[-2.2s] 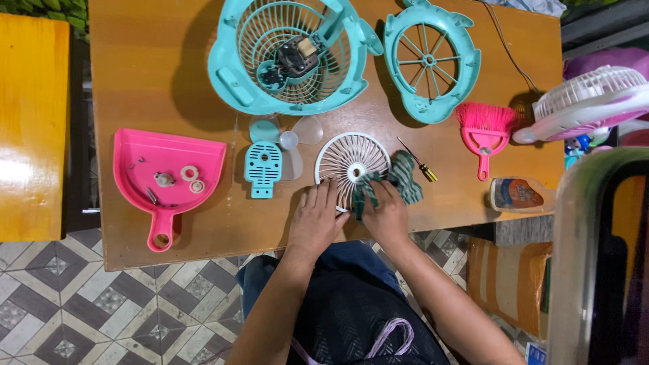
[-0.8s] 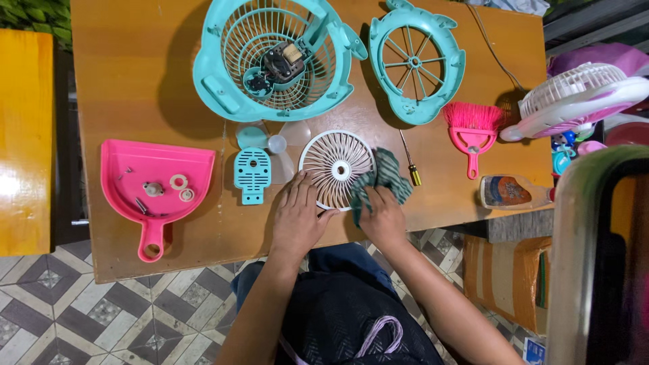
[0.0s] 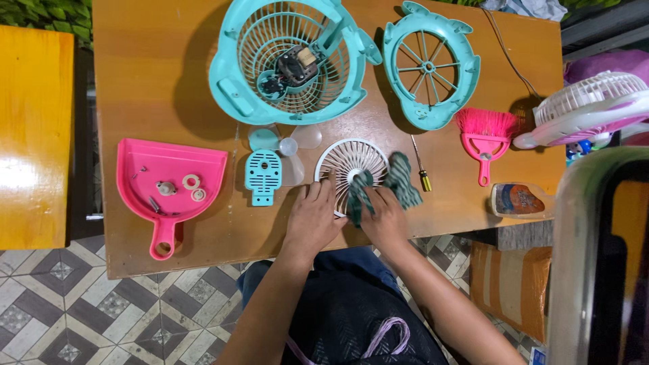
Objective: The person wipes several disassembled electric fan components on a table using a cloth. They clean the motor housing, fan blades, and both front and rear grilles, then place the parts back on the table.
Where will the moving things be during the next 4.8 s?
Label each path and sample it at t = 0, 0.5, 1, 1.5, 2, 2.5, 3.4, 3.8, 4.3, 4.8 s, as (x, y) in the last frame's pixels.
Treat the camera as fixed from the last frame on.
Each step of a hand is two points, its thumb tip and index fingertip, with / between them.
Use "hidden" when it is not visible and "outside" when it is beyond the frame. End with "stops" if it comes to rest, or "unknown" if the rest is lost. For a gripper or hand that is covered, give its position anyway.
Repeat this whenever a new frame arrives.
green checkered cloth: (387, 189) (396, 186) (402, 183) (397, 194) (398, 192) (387, 196) (368, 166) (368, 159) (364, 155) (364, 153)
left hand: (349, 222)/(332, 169) (351, 220)/(328, 172) (337, 213)/(324, 189) (337, 216)/(322, 182) (347, 219)/(321, 186) (347, 218)/(328, 190) (336, 216)/(330, 196) (341, 218)/(329, 198) stops
right hand: (364, 203)/(365, 189) (370, 202)/(374, 190) (384, 197)/(386, 183) (377, 209)/(380, 197) (378, 208)/(380, 194) (366, 219)/(365, 202) (342, 197)/(336, 180) (335, 191)/(330, 173) (343, 187)/(334, 172) (357, 188)/(349, 172)

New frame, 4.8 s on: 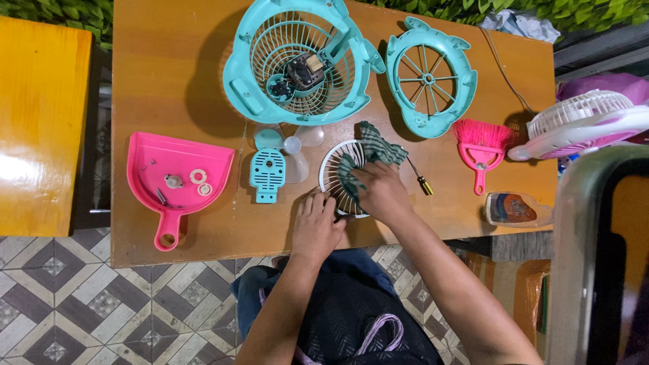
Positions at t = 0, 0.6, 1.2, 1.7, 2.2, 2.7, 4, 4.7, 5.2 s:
green checkered cloth: (371, 155) (411, 172) (422, 164) (413, 159) (403, 153) (400, 179) (479, 176) (410, 184) (429, 166)
left hand: (346, 220)/(332, 200) (356, 217)/(337, 198) (355, 219)/(339, 191) (352, 221)/(340, 191) (354, 221)/(339, 195) (352, 220)/(338, 199) (324, 194)/(328, 200) (325, 188)/(325, 196) (326, 188)/(328, 199)
right hand: (363, 189)/(355, 174) (384, 195)/(388, 182) (381, 197)/(373, 180) (372, 199)/(363, 179) (379, 193)/(370, 173) (365, 202)/(368, 187) (450, 185)/(444, 176) (351, 206)/(334, 189) (378, 174)/(367, 157)

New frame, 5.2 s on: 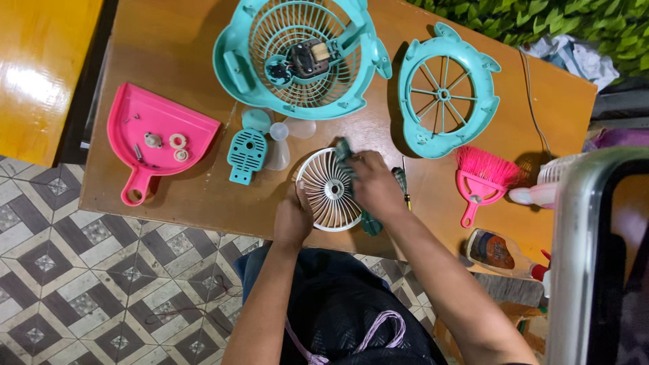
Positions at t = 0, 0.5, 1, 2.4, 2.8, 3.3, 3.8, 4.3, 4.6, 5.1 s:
white round fan grille: (334, 190) (335, 190) (335, 188) (335, 188) (341, 189) (357, 182) (364, 111) (436, 96) stops
green checkered cloth: (365, 191) (380, 206) (367, 200) (498, 212) (503, 203) (481, 197) (481, 197) (481, 197) (481, 197) (479, 203)
teal spoked fan ring frame: (443, 94) (443, 94) (443, 94) (443, 94) (443, 94) (452, 92) (486, 100) (444, 143) (381, 178) (353, 193)
left hand: (302, 183)/(304, 194) (303, 183)/(304, 193) (302, 183)/(304, 192) (306, 183)/(304, 187) (306, 187)/(317, 195) (331, 187)/(336, 196) (356, 138)/(345, 137) (357, 195)/(360, 184) (329, 219)/(331, 220) (305, 223)/(308, 224)
right hand: (356, 182)/(349, 161) (347, 229)/(339, 213) (358, 206)/(356, 193) (493, 213)/(496, 206) (438, 200)/(455, 184) (447, 145)/(441, 153) (470, 175)/(464, 170) (425, 219)/(416, 213) (393, 242)/(389, 235) (434, 192)/(442, 177)

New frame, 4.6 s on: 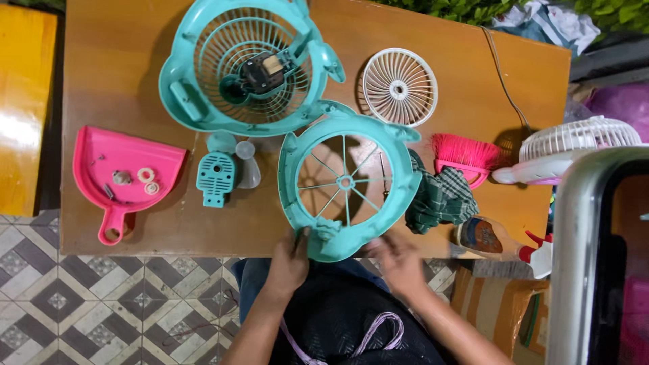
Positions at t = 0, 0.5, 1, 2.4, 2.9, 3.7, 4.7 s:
green checkered cloth: (439, 198) (437, 186) (394, 182) (396, 202) (394, 207) (374, 224) (371, 239)
teal spoked fan ring frame: (346, 182) (323, 201) (316, 207) (313, 201) (314, 204) (309, 200) (312, 206)
left hand: (307, 230)/(310, 230) (285, 238)/(288, 238) (281, 233)/(285, 228) (282, 231)/(284, 233) (279, 233)/(278, 226) (278, 232)/(279, 227) (268, 232)/(278, 228)
right hand: (374, 241)/(370, 235) (409, 183)/(414, 167) (375, 199)/(370, 181) (387, 222)/(383, 208) (366, 246)/(363, 229) (331, 270)/(310, 248) (315, 292)/(294, 270)

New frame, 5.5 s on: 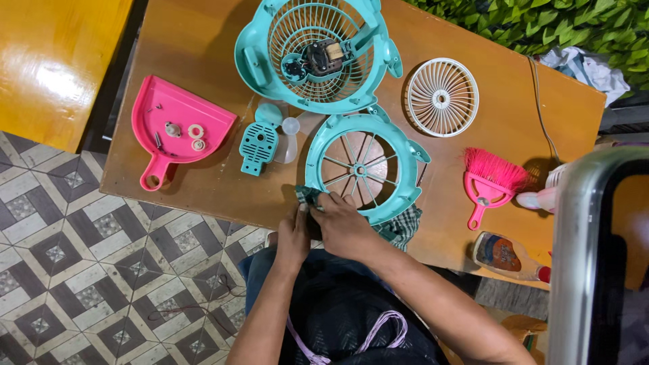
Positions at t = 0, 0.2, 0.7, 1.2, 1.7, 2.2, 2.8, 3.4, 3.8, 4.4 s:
green checkered cloth: (379, 225) (385, 226) (395, 212) (355, 206) (350, 201) (360, 209) (356, 206) (370, 205) (367, 206) (381, 213)
teal spoked fan ring frame: (359, 170) (359, 176) (359, 176) (358, 185) (359, 182) (358, 182) (357, 179) (359, 186) stops
left hand: (302, 208)/(309, 210) (306, 209)/(312, 205) (304, 200)/(304, 187) stops
right hand: (324, 231)/(313, 214) (329, 232)/(319, 225) (397, 186)/(394, 181) (319, 202)/(312, 179) (332, 178)/(320, 155) (342, 170)/(338, 142) (335, 173)/(334, 142) (362, 164)/(354, 133) (357, 166)/(347, 138) (394, 195)/(396, 167)

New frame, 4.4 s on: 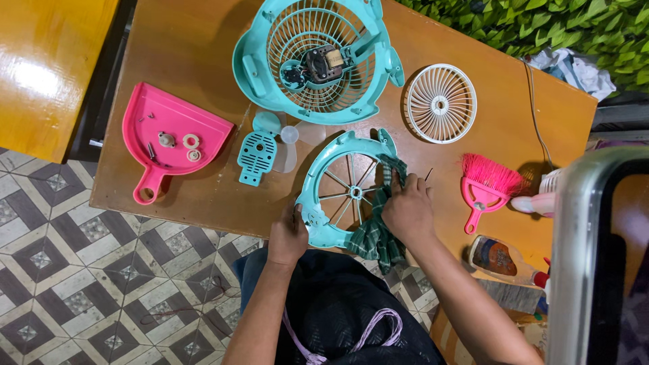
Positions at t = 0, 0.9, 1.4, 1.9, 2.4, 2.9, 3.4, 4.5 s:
green checkered cloth: (381, 219) (383, 223) (383, 216) (381, 219) (384, 224) (382, 235) (400, 221) (344, 216)
right hand: (394, 201)/(396, 172) (397, 209)/(404, 182) (401, 192)/(397, 161) (375, 175)/(368, 150) (398, 187)/(395, 174) (400, 212)/(403, 204) (426, 183)/(432, 176) (330, 195)/(325, 181)

